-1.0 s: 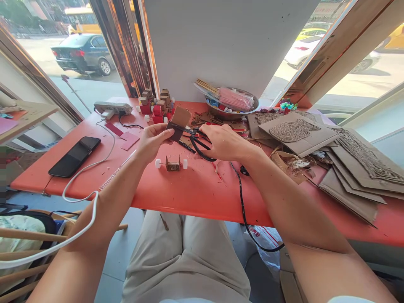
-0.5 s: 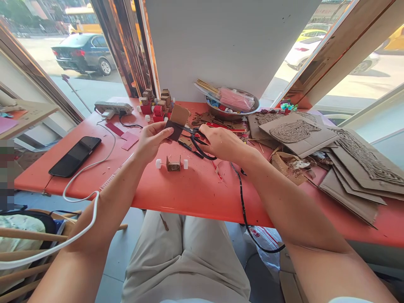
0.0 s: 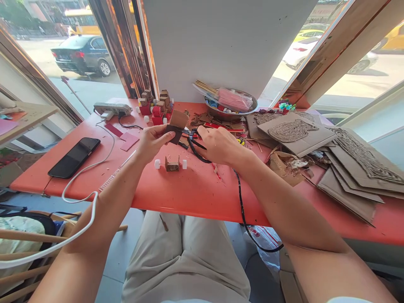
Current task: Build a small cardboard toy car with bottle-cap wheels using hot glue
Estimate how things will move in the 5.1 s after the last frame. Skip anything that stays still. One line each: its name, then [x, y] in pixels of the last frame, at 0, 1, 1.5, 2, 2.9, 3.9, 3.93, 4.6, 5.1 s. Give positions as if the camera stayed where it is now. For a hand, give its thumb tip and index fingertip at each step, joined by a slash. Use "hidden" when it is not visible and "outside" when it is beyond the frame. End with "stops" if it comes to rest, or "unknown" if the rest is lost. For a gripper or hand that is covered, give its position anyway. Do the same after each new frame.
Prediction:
black-handled scissors: [193, 138] [192, 139] [209, 140] [210, 142] [213, 146] [213, 146] [213, 146] hidden hidden
maroon-covered folded cardboard piece: [176, 126] [176, 129] [175, 132] [187, 144] [174, 157] [176, 159] [176, 157] [191, 142] [190, 142]
toy car chassis with white bottle-cap wheels: [172, 165] [172, 165] [172, 165] [172, 165] [172, 165] [174, 163] [174, 161] [185, 145] [185, 146]
left hand: [177, 134]/[175, 135] [178, 134]/[175, 137] [182, 139]/[178, 127] [190, 148]/[189, 140] [165, 130]/[162, 113] [170, 132]/[168, 122] [170, 130]/[168, 123] [171, 126]/[192, 135] [174, 124]/[191, 137]
right hand: [191, 143]/[197, 136] [187, 143]/[194, 140] [209, 143]/[212, 142] [178, 119]/[175, 139] [169, 160]/[166, 149] [172, 167]/[166, 154] [172, 165]/[167, 151] [183, 153]/[180, 134] [186, 152]/[180, 137]

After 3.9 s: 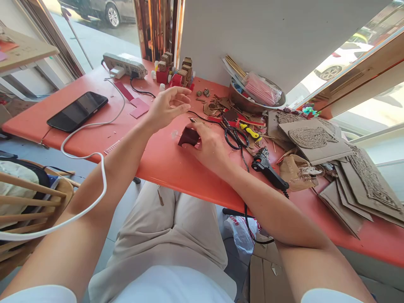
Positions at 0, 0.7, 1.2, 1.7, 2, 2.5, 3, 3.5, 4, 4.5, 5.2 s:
maroon-covered folded cardboard piece: [189, 136] [211, 123] [210, 123] [216, 122] [212, 124] [209, 126] [207, 125] [207, 125] [210, 124] [212, 122] [213, 126]
toy car chassis with white bottle-cap wheels: [187, 141] [203, 126] [203, 126] [206, 126] [206, 127] [203, 128] [203, 126] [203, 126] [205, 125] stops
left hand: [190, 105]/[189, 96] [191, 101]/[211, 116] [195, 99]/[211, 118] [199, 111]/[211, 120] [200, 108]/[211, 120] [199, 105]/[210, 119] [198, 107]/[206, 117] [199, 106]/[209, 117] [204, 113]/[213, 112] [210, 115]/[214, 113] [212, 120]/[212, 118]
right hand: [183, 144]/[181, 128] [200, 133]/[200, 111] [203, 133]/[200, 115] [211, 132]/[207, 113] [207, 134]/[204, 116] [202, 133]/[199, 116] [201, 131]/[197, 113] [199, 131]/[197, 115] [200, 129]/[199, 114] [203, 129]/[201, 112] [202, 131]/[195, 114]

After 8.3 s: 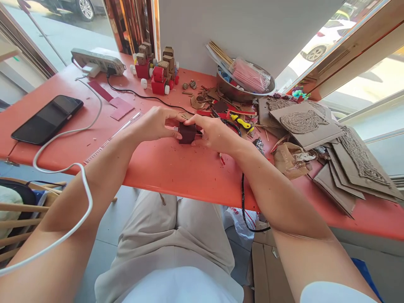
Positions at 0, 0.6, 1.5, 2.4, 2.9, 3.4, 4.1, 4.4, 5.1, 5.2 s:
maroon-covered folded cardboard piece: [187, 132] [185, 132] [178, 115] [192, 105] [184, 109] stops
toy car chassis with white bottle-cap wheels: [188, 136] [186, 135] [189, 116] [199, 104] [194, 112] stops
left hand: [182, 138]/[189, 126] [181, 139]/[189, 128] [189, 129]/[183, 107] [192, 108]/[189, 105] [189, 106]/[186, 109] [185, 107]/[186, 112] stops
right hand: [190, 144]/[180, 128] [184, 144]/[180, 130] [212, 79]/[188, 113] [184, 109]/[190, 92] [184, 119]/[183, 103] [183, 122]/[182, 102] [181, 124]/[179, 104] [182, 124]/[179, 103] stops

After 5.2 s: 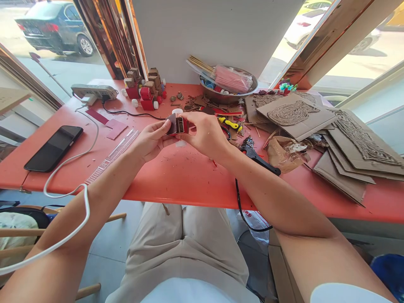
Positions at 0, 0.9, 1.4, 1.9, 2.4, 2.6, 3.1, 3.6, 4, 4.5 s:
left hand: [172, 119]/[174, 122] [173, 118]/[174, 122] [175, 119]/[176, 123] [178, 124]/[176, 126] [178, 124]/[177, 127] [180, 125]/[178, 128] [182, 127]/[177, 126] [184, 129]/[179, 127] [184, 130]/[178, 127] [181, 126]/[177, 127]
right hand: [174, 135]/[168, 116] [173, 136]/[167, 120] [174, 135]/[169, 120] [175, 137]/[173, 127] [172, 138]/[170, 130] [172, 138]/[169, 128] [172, 140]/[166, 118] [171, 141]/[168, 124] [168, 141]/[169, 126] [167, 143]/[162, 120]

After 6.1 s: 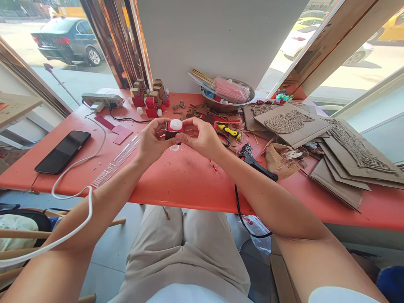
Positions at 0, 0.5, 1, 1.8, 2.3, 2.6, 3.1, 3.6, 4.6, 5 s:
black-handled scissors: [222, 136] [222, 136] [222, 136] [222, 136] [210, 137] [208, 134] [217, 129] [187, 141] [181, 137] [180, 138]
maroon-covered folded cardboard piece: [171, 135] [173, 136] [172, 136] [170, 130] [162, 126] [159, 125] stops
toy car chassis with white bottle-cap wheels: [176, 134] [177, 133] [178, 133] [179, 132] [172, 127] [167, 126] [164, 124] stops
left hand: [184, 138]/[170, 124] [183, 140]/[176, 121] [185, 144]/[180, 119] [175, 128]/[174, 130] [168, 116]/[168, 123] [165, 114]/[165, 121] [158, 110]/[160, 114] [157, 110]/[160, 110] [160, 114]/[160, 116] [163, 112]/[162, 110]
right hand: [166, 139]/[177, 127] [176, 134]/[172, 130] [178, 134]/[169, 135] [173, 134]/[175, 139] [197, 135]/[203, 134] [202, 144]/[207, 140] [215, 138]/[221, 139] [172, 146]/[183, 148] [175, 145]/[179, 148] [169, 144]/[179, 150]

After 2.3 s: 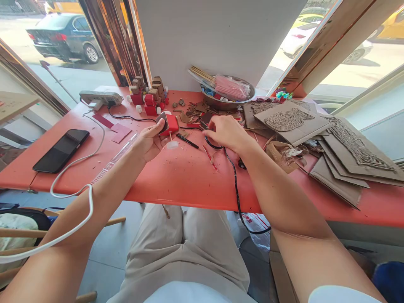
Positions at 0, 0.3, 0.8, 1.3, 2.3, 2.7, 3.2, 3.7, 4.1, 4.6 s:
black-handled scissors: [210, 135] [208, 132] [216, 127] [187, 139] [180, 135] [180, 136] [203, 128] [221, 127] [214, 131] [218, 134]
maroon-covered folded cardboard piece: [162, 124] [158, 123] [154, 120] [155, 119] [154, 120] [156, 122] [156, 122] [164, 145] [171, 163] [171, 161]
toy car chassis with white bottle-cap wheels: [171, 125] [166, 124] [163, 122] [163, 120] [161, 119] [164, 120] [165, 120] [170, 146] [177, 163] [178, 163]
left hand: [168, 114]/[167, 121] [165, 112]/[165, 119] [157, 108]/[160, 112] [156, 108]/[159, 108] [160, 112]/[159, 114] [162, 110]/[161, 107] [162, 114]/[159, 116] [172, 150]/[172, 136] [174, 170]/[181, 157] [177, 168]/[183, 151]
right hand: [196, 133]/[203, 132] [202, 142]/[206, 138] [215, 136]/[221, 137] [172, 144]/[183, 147] [175, 143]/[179, 146] [168, 142]/[179, 148] [189, 128]/[200, 135] [217, 133]/[222, 125] [213, 132]/[214, 124] [269, 125]/[266, 124]

